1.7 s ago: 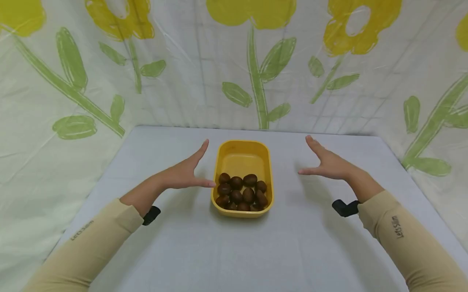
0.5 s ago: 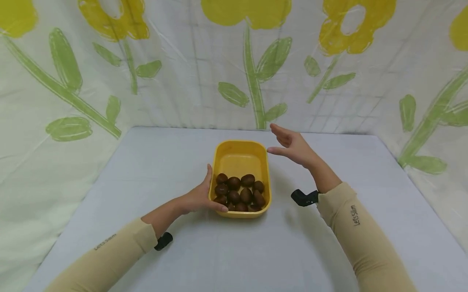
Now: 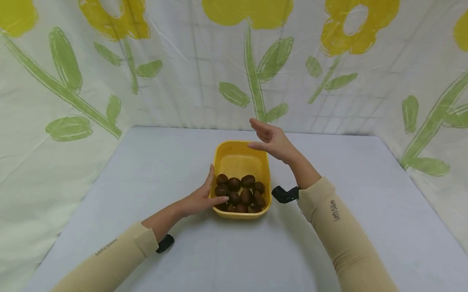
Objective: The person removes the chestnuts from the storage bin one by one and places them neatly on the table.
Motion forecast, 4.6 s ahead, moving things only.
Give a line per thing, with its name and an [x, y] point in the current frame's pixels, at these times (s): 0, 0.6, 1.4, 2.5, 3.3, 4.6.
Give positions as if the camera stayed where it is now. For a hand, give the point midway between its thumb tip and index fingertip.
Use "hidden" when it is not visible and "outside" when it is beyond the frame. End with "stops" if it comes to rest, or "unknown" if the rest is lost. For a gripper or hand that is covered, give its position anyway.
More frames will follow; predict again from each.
right hand: [246, 131] [232, 132] [220, 153] [216, 175] [216, 180] [217, 173]

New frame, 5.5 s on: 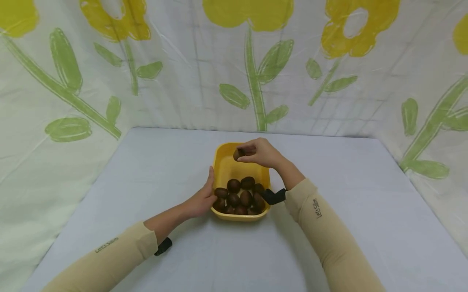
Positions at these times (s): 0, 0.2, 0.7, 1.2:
small brown chestnut: [238, 155] [245, 154] [264, 151] [290, 148]
right hand: [234, 155] [241, 154] [261, 151] [287, 147]

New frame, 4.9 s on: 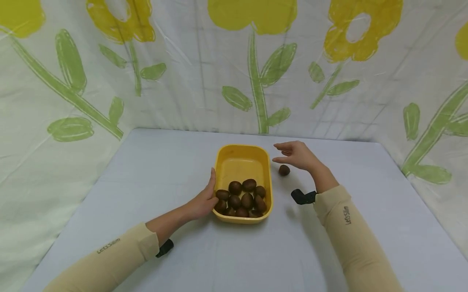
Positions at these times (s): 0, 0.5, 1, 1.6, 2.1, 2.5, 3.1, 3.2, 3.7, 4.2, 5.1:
brown chestnut: [235, 187] [235, 187] [235, 187] [235, 187] [235, 187] [235, 187] [235, 187] [235, 187] [234, 187] [234, 187] [236, 176]
right hand: [271, 153] [258, 151] [241, 153] [231, 159] [228, 168] [225, 173] [227, 182] [227, 184] [227, 188] [227, 188] [230, 176]

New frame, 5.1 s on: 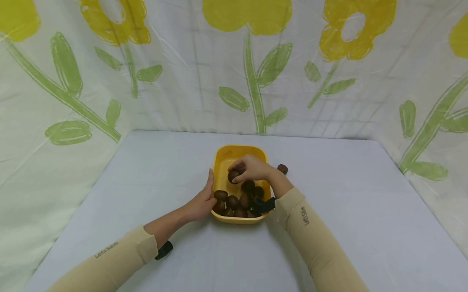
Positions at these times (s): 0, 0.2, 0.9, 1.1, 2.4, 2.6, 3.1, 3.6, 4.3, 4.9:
brown chestnut: [234, 176] [236, 174] [253, 163] [260, 162] [282, 178] [283, 181] [283, 186] stops
right hand: [228, 176] [230, 173] [248, 162] [255, 161] [277, 177] [278, 180] [278, 185] stops

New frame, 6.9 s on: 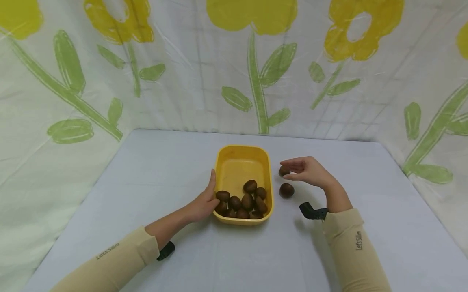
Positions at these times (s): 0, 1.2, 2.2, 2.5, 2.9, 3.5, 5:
right hand: [280, 171] [261, 163] [247, 167] [241, 167] [237, 168] [238, 173] [243, 189]

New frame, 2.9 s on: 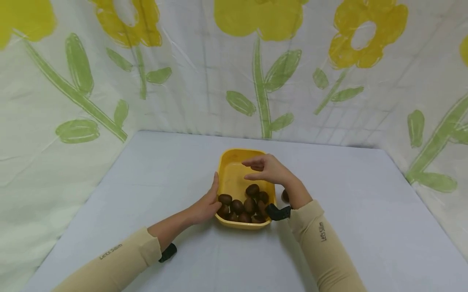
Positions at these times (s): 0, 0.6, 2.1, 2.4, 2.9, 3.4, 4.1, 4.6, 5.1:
brown chestnut: [252, 191] [252, 191] [251, 191] [251, 190] [252, 185] [257, 182] [278, 189] [290, 205] [291, 215]
right hand: [241, 171] [241, 176] [245, 192] [245, 192] [246, 186] [251, 184] [272, 189] [284, 205] [286, 215]

